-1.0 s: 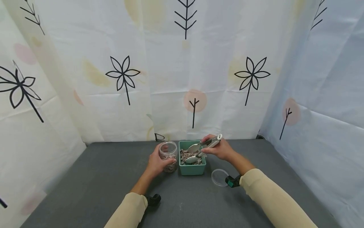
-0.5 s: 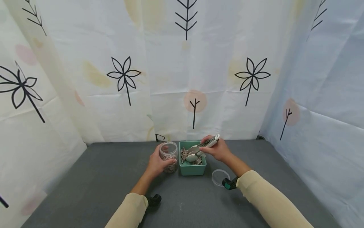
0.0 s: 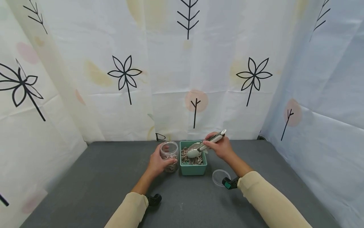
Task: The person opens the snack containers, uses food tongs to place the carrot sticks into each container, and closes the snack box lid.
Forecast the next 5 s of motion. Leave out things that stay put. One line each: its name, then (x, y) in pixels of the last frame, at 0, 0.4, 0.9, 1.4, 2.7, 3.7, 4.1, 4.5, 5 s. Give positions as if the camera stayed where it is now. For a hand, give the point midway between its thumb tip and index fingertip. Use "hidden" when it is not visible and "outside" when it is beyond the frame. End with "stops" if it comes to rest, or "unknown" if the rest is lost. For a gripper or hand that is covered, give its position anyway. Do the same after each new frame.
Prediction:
metal food tongs with white tips: (205, 145) (206, 139) (202, 131) (190, 130) (193, 133) (209, 140) (204, 146) (203, 146) (201, 148)
bunch of beige sticks: (192, 151) (190, 145) (184, 135) (172, 136) (170, 149) hidden hidden hidden hidden
right hand: (204, 142) (205, 137) (200, 127) (189, 125) (193, 128) (208, 137) (203, 143) (202, 144) (200, 145)

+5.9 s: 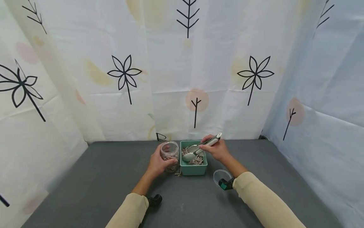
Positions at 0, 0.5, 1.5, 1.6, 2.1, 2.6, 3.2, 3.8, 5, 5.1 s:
metal food tongs with white tips: (202, 148) (204, 146) (206, 129) (204, 127) (189, 131) (189, 131) (203, 127) (206, 141) (202, 147) (202, 147)
bunch of beige sticks: hidden (190, 151) (188, 134) (185, 132) (170, 138) hidden hidden hidden hidden hidden
right hand: (200, 145) (203, 143) (203, 126) (201, 124) (187, 127) (188, 127) (202, 123) (206, 138) (202, 143) (201, 143)

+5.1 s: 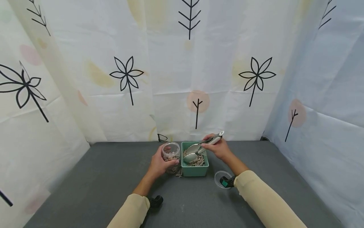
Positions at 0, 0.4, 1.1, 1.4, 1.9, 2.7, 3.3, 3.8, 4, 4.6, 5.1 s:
metal food tongs with white tips: (203, 148) (203, 147) (206, 142) (209, 139) (209, 130) (191, 134) (192, 134) (206, 130) (210, 133) (211, 144) (208, 145)
bunch of beige sticks: hidden (189, 153) (191, 149) (192, 145) (189, 136) (171, 145) (171, 151) hidden hidden hidden hidden
right hand: (202, 143) (203, 144) (205, 138) (208, 135) (207, 126) (189, 131) (191, 130) (206, 126) (210, 129) (207, 141) (206, 143)

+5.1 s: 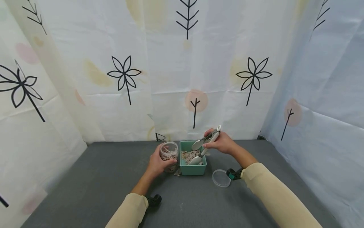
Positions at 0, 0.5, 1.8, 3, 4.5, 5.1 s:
metal food tongs with white tips: (205, 144) (206, 142) (205, 145) (204, 146) (209, 136) (203, 126)
bunch of beige sticks: hidden hidden hidden hidden (191, 143) (181, 133)
right hand: (204, 142) (205, 138) (204, 143) (201, 145) (207, 134) (201, 123)

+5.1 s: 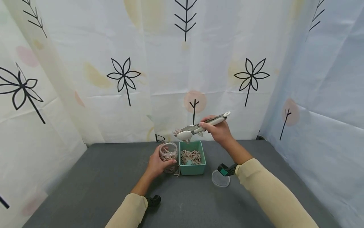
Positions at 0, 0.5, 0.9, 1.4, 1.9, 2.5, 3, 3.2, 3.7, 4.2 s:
metal food tongs with white tips: (202, 126) (189, 129) (187, 133) (186, 135) (183, 136) (185, 133) (189, 132) (189, 130) (189, 131) (197, 129)
bunch of beige sticks: (180, 134) (170, 138) (168, 144) (167, 145) (167, 147) (167, 150) (167, 150) hidden hidden hidden
right hand: (199, 124) (186, 127) (184, 132) (183, 133) (179, 135) (182, 130) (186, 130) (186, 129) (187, 129) (194, 127)

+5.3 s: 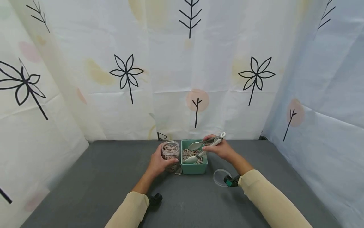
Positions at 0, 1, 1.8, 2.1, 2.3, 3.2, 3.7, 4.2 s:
metal food tongs with white tips: (205, 147) (202, 144) (202, 143) (204, 141) (206, 137) (198, 127) (190, 131) (191, 131)
bunch of beige sticks: hidden hidden (189, 150) (189, 147) (190, 143) (179, 133) (172, 140) (171, 148)
right hand: (202, 145) (200, 143) (201, 141) (202, 137) (204, 135) (196, 124) (187, 129) (189, 128)

